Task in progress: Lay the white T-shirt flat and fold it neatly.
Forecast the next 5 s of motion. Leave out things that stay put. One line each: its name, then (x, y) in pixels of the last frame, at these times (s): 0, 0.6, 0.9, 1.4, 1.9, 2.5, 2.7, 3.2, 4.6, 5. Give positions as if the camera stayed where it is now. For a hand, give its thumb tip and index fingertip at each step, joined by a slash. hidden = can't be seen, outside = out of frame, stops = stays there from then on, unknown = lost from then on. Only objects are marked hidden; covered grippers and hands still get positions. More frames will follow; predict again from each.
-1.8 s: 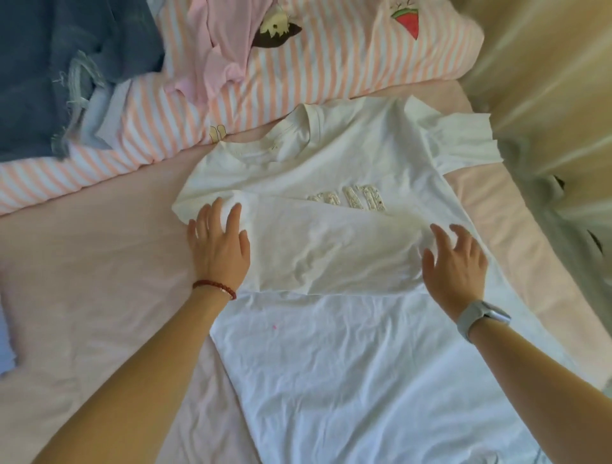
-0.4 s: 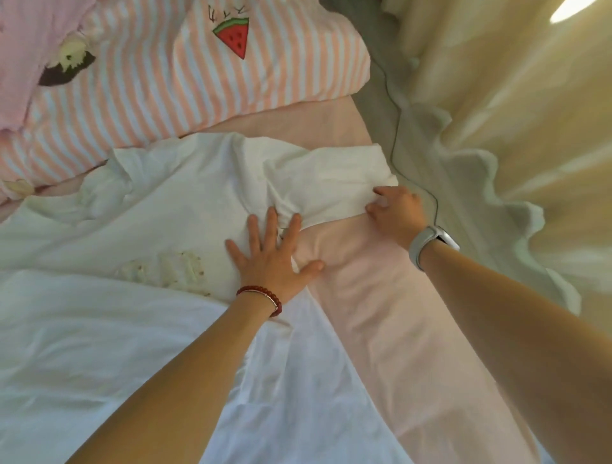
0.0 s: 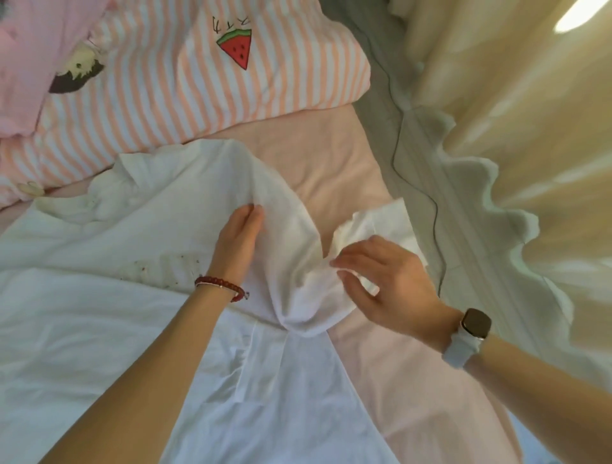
white T-shirt: (167, 320) (154, 369) (84, 437) (143, 405) (126, 374) (143, 368) (148, 370) (152, 334) outside outside
left hand: (259, 207)/(269, 206) (219, 259)/(228, 255) (26, 345)/(105, 354) (76, 421)/(59, 453) (75, 362)/(74, 347) (58, 442)/(44, 454) outside/(44, 451) (51, 290)/(13, 258) outside outside
right hand: (341, 263)/(334, 261) (324, 275)/(318, 258) outside (193, 385)/(204, 368) (147, 331)/(141, 288) (164, 328)/(160, 288) (163, 331)/(160, 292) (172, 235)/(168, 207) (309, 452)/(258, 432) outside/(248, 425)

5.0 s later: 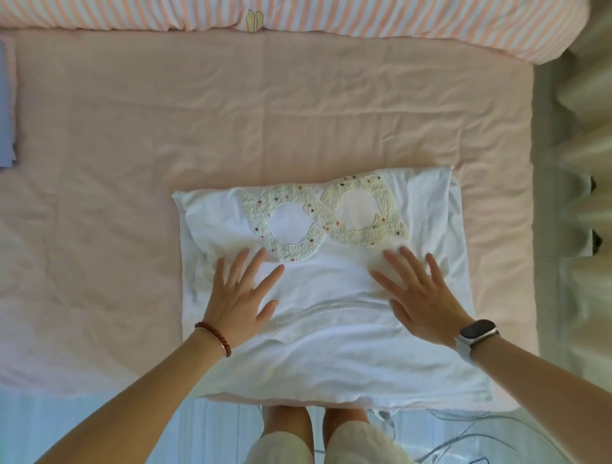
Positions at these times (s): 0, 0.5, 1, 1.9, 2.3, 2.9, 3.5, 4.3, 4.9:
white T-shirt: (327, 290) (325, 292) (329, 278) (325, 244) (324, 252) (321, 253) (328, 251) (321, 251) (246, 251)
left hand: (270, 298)/(268, 272) (237, 235)/(227, 210) (232, 206)/(222, 192) (187, 280)/(211, 275) (186, 307)/(209, 295) (315, 281)/(308, 250) (368, 266)/(361, 228) (363, 280)/(361, 245) (154, 243)/(187, 253)
right hand: (397, 299)/(384, 277) (399, 232)/(394, 214) (395, 177)/(392, 163) (450, 281)/(430, 272) (443, 322)/(421, 301) (354, 273)/(349, 245) (458, 223)/(472, 193) (445, 260)/(447, 245) (180, 270)/(182, 236)

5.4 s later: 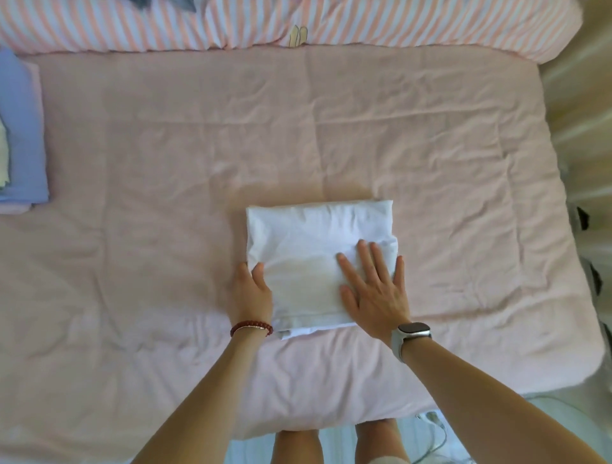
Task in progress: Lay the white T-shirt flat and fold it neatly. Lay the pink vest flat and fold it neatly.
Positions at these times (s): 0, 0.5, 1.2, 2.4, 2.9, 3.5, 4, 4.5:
white T-shirt: (320, 266) (324, 262) (328, 261) outside outside stops
left hand: (252, 262)/(246, 269) (304, 241)/(295, 210) (256, 246)/(258, 264) outside outside (476, 388)/(456, 290) outside outside
right hand: (346, 287)/(343, 263) (353, 233)/(351, 203) (378, 249)/(388, 235) outside outside outside outside outside

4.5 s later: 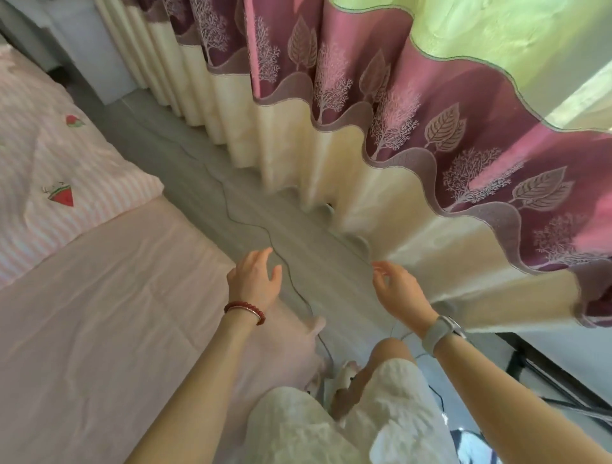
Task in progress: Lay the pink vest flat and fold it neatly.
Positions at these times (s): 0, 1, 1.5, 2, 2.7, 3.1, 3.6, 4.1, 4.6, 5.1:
left hand: (275, 262)/(268, 246) (137, 135)/(117, 132) outside outside outside outside outside unknown
right hand: (375, 271)/(371, 262) (204, 94)/(194, 101) outside outside outside (10, 150)/(1, 159) outside unknown

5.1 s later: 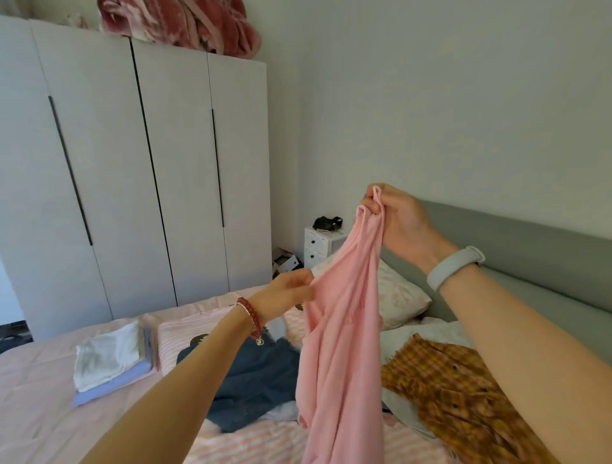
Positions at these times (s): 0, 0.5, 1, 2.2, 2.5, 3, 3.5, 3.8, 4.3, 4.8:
pink vest: (346, 344) (369, 433) outside outside outside outside outside outside outside outside
left hand: (317, 297)/(310, 293) (278, 360)/(278, 351) (239, 353)/(240, 364) (256, 458)/(248, 458) outside outside outside outside outside outside
right hand: (369, 196)/(373, 196) (485, 243)/(465, 244) (507, 310)/(498, 279) (369, 433)/(367, 416) outside outside outside outside outside outside

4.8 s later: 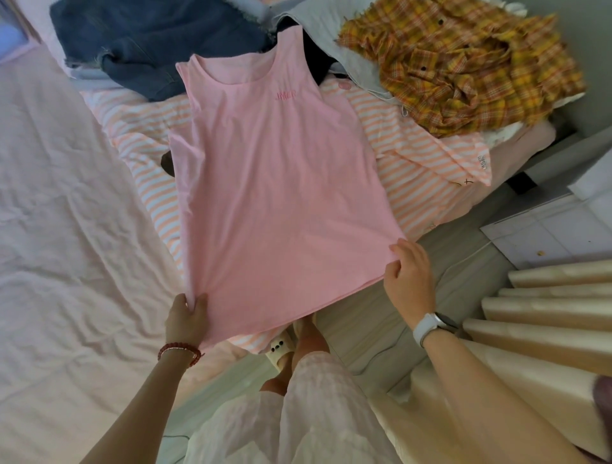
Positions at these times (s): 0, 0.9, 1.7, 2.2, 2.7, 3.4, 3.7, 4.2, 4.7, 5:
pink vest: (277, 196) (277, 193) (275, 163) (269, 141) (275, 197) (285, 237) (284, 235) (285, 232) (275, 156) (277, 168)
left hand: (200, 294)/(196, 306) (236, 232)/(229, 206) (194, 79)/(187, 86) (161, 34)/(158, 35) (194, 181)/(196, 184) (244, 331)/(241, 333) (229, 230)/(232, 223) (207, 188)/(196, 194) (164, 92)/(155, 76) (212, 140)/(199, 123)
right hand: (395, 262)/(392, 248) (307, 218)/(298, 199) (297, 64)/(291, 43) (301, 22)/(305, 26) (354, 157)/(352, 159) (388, 295)/(374, 287) (354, 225)/(347, 219) (352, 156)/(351, 152) (342, 60)/(338, 47) (323, 119)/(315, 104)

